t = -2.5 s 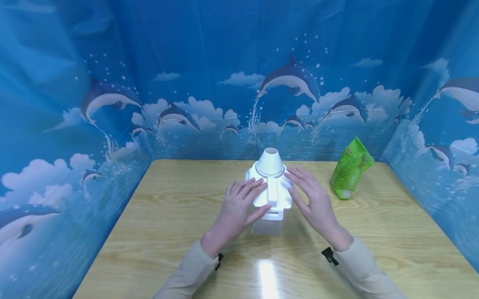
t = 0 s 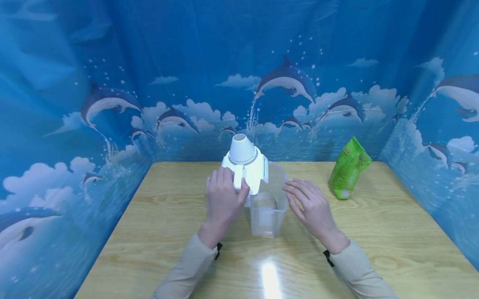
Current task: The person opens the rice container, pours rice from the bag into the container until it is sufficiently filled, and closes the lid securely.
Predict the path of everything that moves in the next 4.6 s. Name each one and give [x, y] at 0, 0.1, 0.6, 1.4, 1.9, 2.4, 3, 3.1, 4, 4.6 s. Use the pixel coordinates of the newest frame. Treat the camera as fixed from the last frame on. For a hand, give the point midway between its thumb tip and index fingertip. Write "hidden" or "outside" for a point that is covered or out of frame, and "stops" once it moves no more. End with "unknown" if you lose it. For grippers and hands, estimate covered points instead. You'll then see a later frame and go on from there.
white container lid with measuring cup: [242, 169] [237, 169] [216, 175] [212, 187] [211, 190] stops
left hand: [237, 181] [232, 181] [211, 185] [206, 194] [206, 200] [205, 204] [211, 187] [216, 183] [253, 185] [253, 184]
right hand: [285, 192] [285, 192] [284, 193] [284, 192] [284, 192] [284, 192] [284, 192] [284, 192] [284, 192] [329, 160]

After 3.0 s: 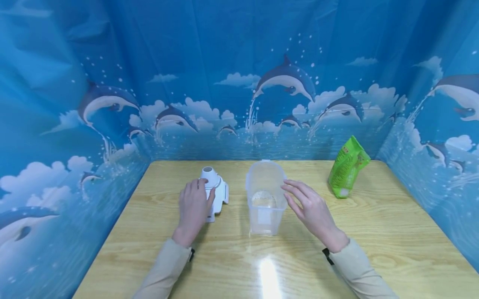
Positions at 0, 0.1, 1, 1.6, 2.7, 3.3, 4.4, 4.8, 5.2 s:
green rice bag: [347, 168] [347, 168] [347, 168] [347, 168] [345, 166] [345, 168] [338, 176] [336, 177] [333, 180]
left hand: [210, 186] [215, 182] [252, 184] [252, 183] unknown
right hand: [283, 191] [283, 191] [284, 190] [329, 159] [338, 173] [338, 173] [338, 179] [336, 180] [335, 182]

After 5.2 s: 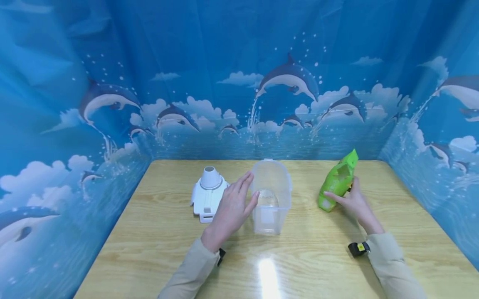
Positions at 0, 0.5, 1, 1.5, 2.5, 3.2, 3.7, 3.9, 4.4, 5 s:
green rice bag: [338, 181] [329, 187] [327, 186] [326, 185] [324, 170] [304, 173] [298, 175] stops
right hand: [338, 183] [328, 189] [324, 196] [324, 191] [326, 176] [315, 173] [311, 175] [310, 175] [307, 176] [301, 176]

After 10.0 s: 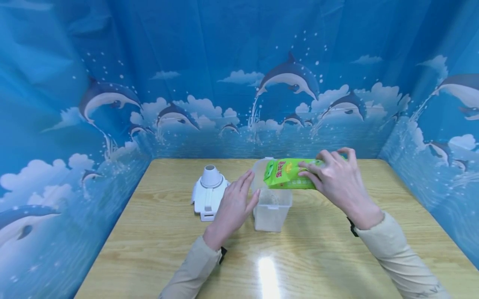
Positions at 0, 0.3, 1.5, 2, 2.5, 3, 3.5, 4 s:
right hand: [303, 171] [299, 170] [300, 171] [301, 167] [299, 167] [297, 166] [295, 165] [293, 165]

